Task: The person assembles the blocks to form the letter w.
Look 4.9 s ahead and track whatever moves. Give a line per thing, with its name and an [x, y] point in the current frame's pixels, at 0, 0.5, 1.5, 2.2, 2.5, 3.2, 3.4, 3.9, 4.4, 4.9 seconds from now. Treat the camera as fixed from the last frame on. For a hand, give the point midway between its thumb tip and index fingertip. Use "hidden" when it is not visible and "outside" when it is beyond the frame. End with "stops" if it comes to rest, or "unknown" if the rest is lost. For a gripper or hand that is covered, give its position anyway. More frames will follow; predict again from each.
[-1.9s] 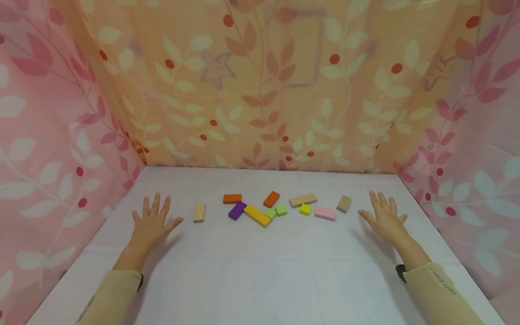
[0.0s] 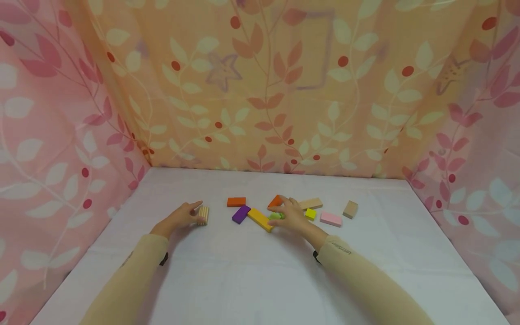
striped wooden block: [203, 216] [202, 215] [218, 220] [219, 220] [219, 220] [219, 220] [219, 221] [220, 220] stops
long yellow block: [260, 219] [260, 219] [259, 218] [255, 222] [254, 219] [240, 239] [236, 242] stops
left hand: [201, 212] [201, 214] [213, 217] [213, 217] [213, 218] [213, 218] [213, 218] [214, 218] [218, 217] [219, 217]
right hand: [266, 217] [260, 220] [261, 223] [260, 229] [258, 226] [242, 244] [239, 247] [230, 245] stops

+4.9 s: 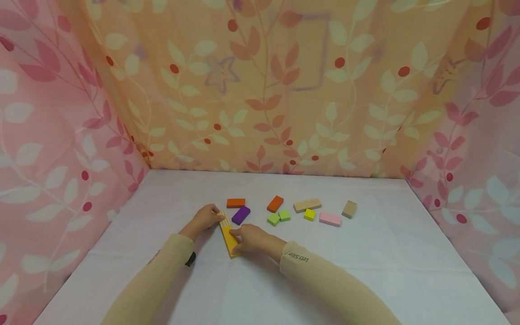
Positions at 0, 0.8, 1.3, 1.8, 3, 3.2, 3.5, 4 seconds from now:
green square block: [273, 219] [273, 219] [273, 218] [270, 219] [253, 254] [252, 257] [248, 258] [246, 259]
left hand: [219, 218] [223, 218] [226, 228] unknown
right hand: [228, 244] [265, 218] [272, 223] [271, 223] [253, 250] [251, 253] [248, 258] [244, 257]

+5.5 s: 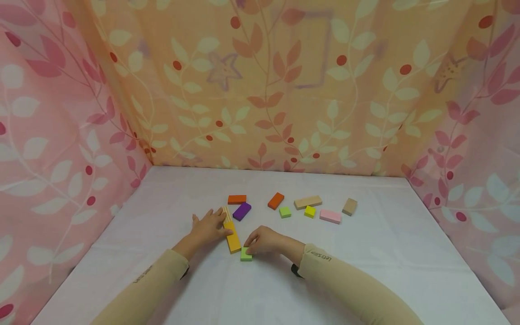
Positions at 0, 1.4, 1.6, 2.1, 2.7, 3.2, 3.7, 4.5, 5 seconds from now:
purple block: [242, 211] [241, 211] [241, 211] [250, 214] [259, 229] [258, 236] stops
right hand: [244, 253] [241, 212] [242, 213] [250, 213] [257, 226] [256, 234] [256, 237] [256, 235] [251, 212]

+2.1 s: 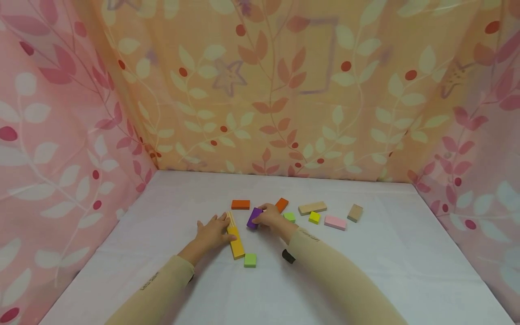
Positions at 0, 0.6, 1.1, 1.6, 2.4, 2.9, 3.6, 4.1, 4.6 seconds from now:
purple block: [254, 218] [263, 234] [262, 241] [262, 244] stops
right hand: [254, 217] [261, 231] [260, 240] [260, 242] [260, 240] [255, 216] [244, 204] [245, 207] [247, 209]

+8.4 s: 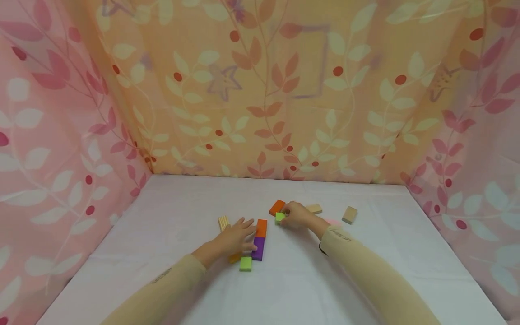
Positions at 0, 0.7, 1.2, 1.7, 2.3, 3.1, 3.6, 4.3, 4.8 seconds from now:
orange block: [276, 207] [276, 207] [276, 207] [276, 207] [276, 207] [281, 202] [287, 213] [284, 232] [284, 231]
right hand: [279, 221] [274, 219] [272, 219] [272, 219] [279, 200] [283, 206] [287, 220] [285, 234] [283, 232]

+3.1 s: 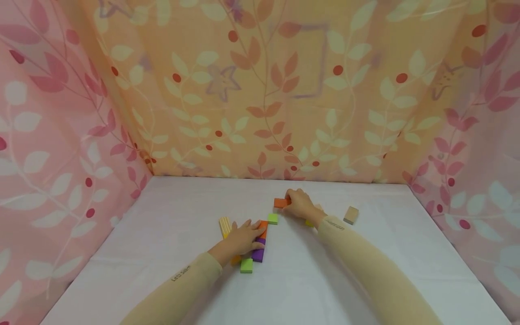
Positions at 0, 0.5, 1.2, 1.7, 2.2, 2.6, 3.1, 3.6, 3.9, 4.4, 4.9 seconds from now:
orange block: [282, 203] [287, 214] [285, 233] stops
right hand: [284, 207] [288, 221] [286, 235] [284, 233] [284, 233] [287, 230] [308, 216] [317, 208] [322, 213] [325, 225] [321, 228]

